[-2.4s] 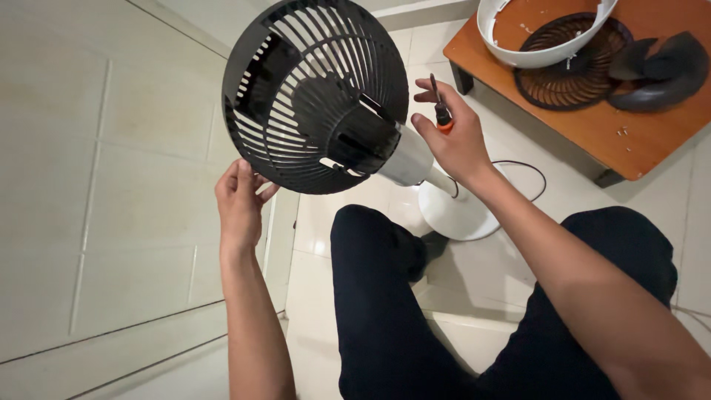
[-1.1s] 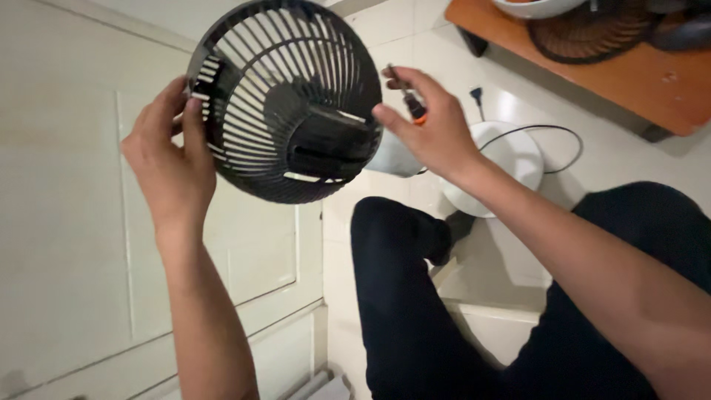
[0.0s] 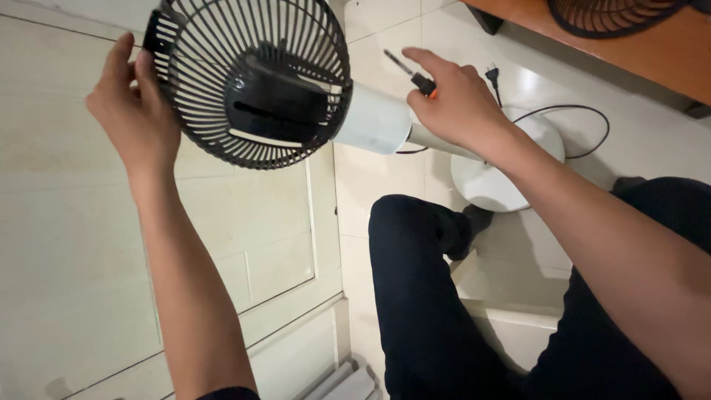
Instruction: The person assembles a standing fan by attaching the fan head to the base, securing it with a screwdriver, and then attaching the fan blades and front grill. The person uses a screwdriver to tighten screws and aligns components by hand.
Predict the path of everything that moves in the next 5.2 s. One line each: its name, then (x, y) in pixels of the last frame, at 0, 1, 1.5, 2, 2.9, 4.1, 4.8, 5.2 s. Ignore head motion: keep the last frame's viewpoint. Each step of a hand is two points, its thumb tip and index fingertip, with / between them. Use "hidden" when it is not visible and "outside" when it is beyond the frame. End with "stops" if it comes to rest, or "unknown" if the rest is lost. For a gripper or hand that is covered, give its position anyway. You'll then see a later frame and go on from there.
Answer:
standing fan with black cage and white base: (322, 113) (333, 87) (339, 117) (347, 156) (456, 197) (521, 220) (505, 91) (397, 120)
orange and black screwdriver: (422, 83) (406, 145) (509, 66) hidden hidden hidden hidden outside
right hand: (417, 97)/(406, 51) (415, 150)/(390, 141) (496, 76)/(494, 69) (490, 142)/(495, 126) (557, 216)/(567, 215) (622, 245)/(639, 252) (640, 138)/(663, 143) outside

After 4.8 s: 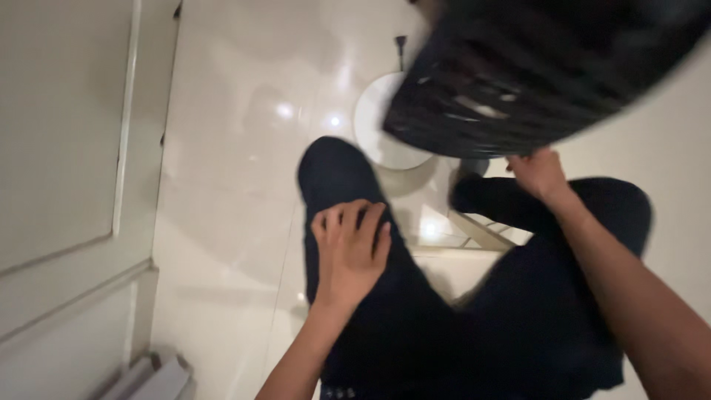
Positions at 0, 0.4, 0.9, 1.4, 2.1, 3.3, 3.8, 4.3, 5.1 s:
standing fan with black cage and white base: (500, 83) (419, 12) stops
orange and black screwdriver: hidden (647, 139) (620, 255) (562, 269) (529, 273) (633, 112) (564, 115) (545, 94) (576, 73)
left hand: (384, 229)/(379, 209) (455, 215)/(443, 189) (474, 204)/(464, 188) (455, 218)/(456, 198) (446, 209)/(446, 198) (486, 147)/(466, 153) (465, 136)/(448, 135) (474, 145)/(467, 130) (485, 139)/(476, 125)
right hand: (508, 147)/(513, 153) (634, 131)/(623, 131) (612, 242)/(604, 242) (557, 260)/(549, 259) (524, 264)/(519, 265) (620, 112)/(616, 120) (558, 116)/(558, 117) (540, 90)/(550, 86) (569, 62)/(563, 70)

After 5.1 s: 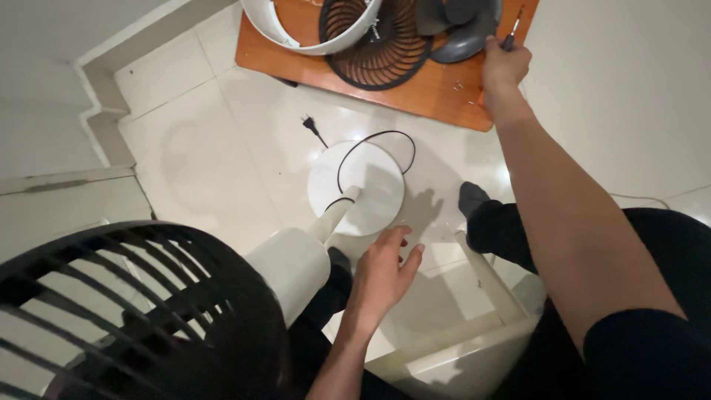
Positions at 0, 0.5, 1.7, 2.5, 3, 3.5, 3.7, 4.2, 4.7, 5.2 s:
standing fan with black cage and white base: (244, 306) (244, 306) (244, 306) (293, 262) (359, 195) (324, 261) outside outside (301, 390) outside
orange and black screwdriver: (509, 41) (546, 38) (434, 265) hidden hidden (538, 322) outside outside outside outside
black three-blade fan propeller: (461, 17) (481, 4) (354, 296) (182, 351) (171, 368) (185, 343) (197, 328) (196, 317) (201, 330) (228, 363)
left hand: (420, 249)/(408, 231) (411, 240)/(403, 224) (372, 287)/(341, 261) (201, 348)/(192, 338) (194, 360)/(181, 341) (205, 341)/(195, 322) (214, 327)/(204, 307) (212, 319)/(205, 299) (212, 334)/(195, 312) (230, 372)/(206, 346)
right hand: (491, 39)/(493, 46) (522, 30)/(517, 38) (403, 266)/(413, 246) (303, 288)/(315, 273) (382, 221)/(378, 209) (443, 301)/(458, 247) outside outside outside/(380, 274) outside/(417, 289)

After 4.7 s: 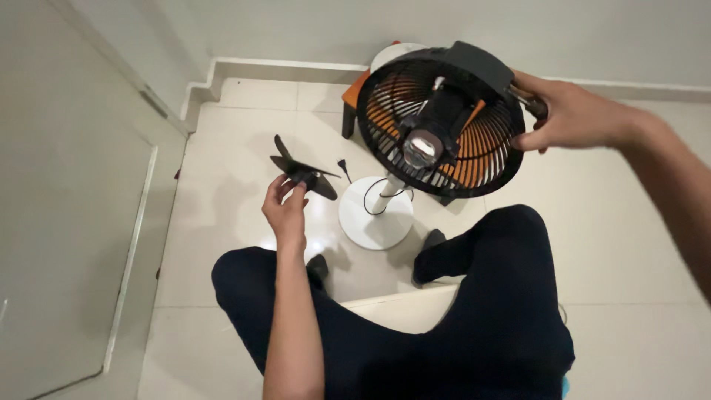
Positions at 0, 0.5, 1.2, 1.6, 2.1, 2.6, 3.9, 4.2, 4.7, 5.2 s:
standing fan with black cage and white base: (428, 139) (442, 159) (422, 160) (417, 164) (417, 164) (417, 164) (412, 159) (414, 162) stops
orange and black screwdriver: (534, 106) (546, 106) (513, 140) (519, 234) (488, 289) (460, 340) (503, 300) (504, 304) (501, 298) (494, 274)
black three-blade fan propeller: (302, 173) (308, 198) (346, 218) (382, 228) (426, 258) (463, 261) (507, 245) (506, 245) (506, 239) (512, 218)
left hand: (301, 184)/(289, 173) (302, 209)/(290, 190) (335, 237)/(328, 205) (358, 237)/(362, 210) (408, 273)/(400, 247) (435, 279)/(429, 241) (409, 168)/(405, 161) (413, 171)/(409, 163) (420, 177)/(417, 169) (401, 161)/(388, 139)
right hand: (514, 147)/(500, 69) (519, 152)/(502, 87) (503, 104)/(483, 116) (488, 216)/(480, 214) (455, 267)/(429, 278) (492, 270)/(463, 269) (527, 268)/(522, 274) (525, 265)/(521, 271) (529, 253)/(524, 269) (533, 229)/(518, 241)

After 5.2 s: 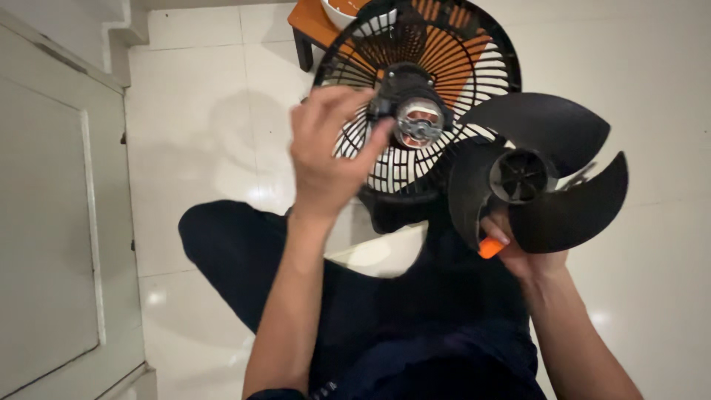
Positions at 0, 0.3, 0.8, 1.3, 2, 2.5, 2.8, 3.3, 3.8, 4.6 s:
standing fan with black cage and white base: (409, 111) (411, 106) (411, 106) (411, 106) (411, 106) (411, 106) (411, 103) (424, 114) (417, 103) (402, 65)
orange and black screwdriver: (495, 242) (493, 242) (587, 217) (503, 206) (484, 194) (486, 196) (511, 215) (593, 258) (579, 174) (549, 42)
black three-blade fan propeller: (520, 176) (515, 178) (543, 158) (466, 150) (449, 144) (452, 149) (478, 161) (573, 204) (607, 123) outside
left hand: (386, 120)/(368, 92) (309, 88)/(285, 58) (320, 109)/(310, 73) (318, 108)/(314, 79) (319, 108)/(321, 85) (314, 106)/(316, 83) (314, 108)/(323, 77) (356, 142)/(357, 85) (351, 142)/(350, 83) (369, 164)/(329, 93)
right hand: (545, 189)/(526, 204) (539, 192)/(524, 210) (520, 196)/(549, 166) (448, 176)/(503, 161) (429, 169)/(483, 142) (433, 173)/(491, 146) (456, 188)/(523, 162) (563, 229)/(576, 216) (601, 144)/(601, 144) (476, 34)/(469, 41)

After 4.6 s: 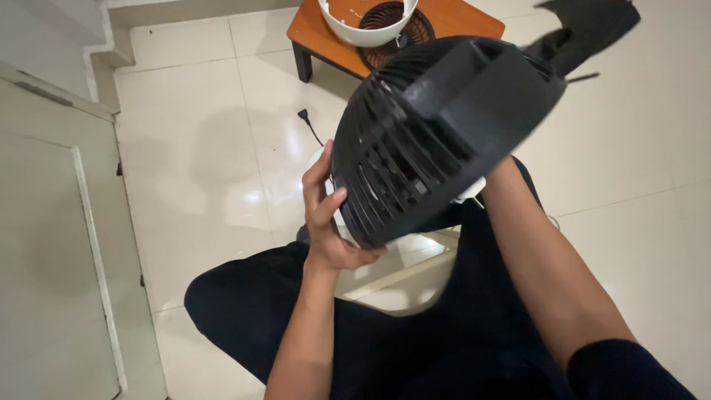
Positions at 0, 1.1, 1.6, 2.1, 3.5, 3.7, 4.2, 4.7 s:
standing fan with black cage and white base: (422, 144) (405, 153) (420, 171) (421, 176) (459, 190) (457, 191) (455, 187) (420, 177)
orange and black screwdriver: (572, 80) hidden hidden (579, 237) hidden hidden hidden (497, 284)
black three-blade fan propeller: (578, 33) (548, 211) (525, 227) (545, 214) hidden hidden (552, 256) (534, 226)
left hand: (390, 248)/(345, 188) (365, 297)/(293, 203) (353, 283)/(296, 175) (404, 301)/(315, 185) (414, 311)/(339, 201) (412, 307)/(335, 202) (410, 305)/(337, 190) (389, 295)/(320, 186)
right hand: (491, 73)/(480, 74) (536, 221)/(539, 204) (503, 237)/(500, 242) (494, 222)/(499, 220) (516, 242)/(501, 247) (520, 237)/(504, 242) (522, 215)/(502, 218) (517, 228)/(500, 221)

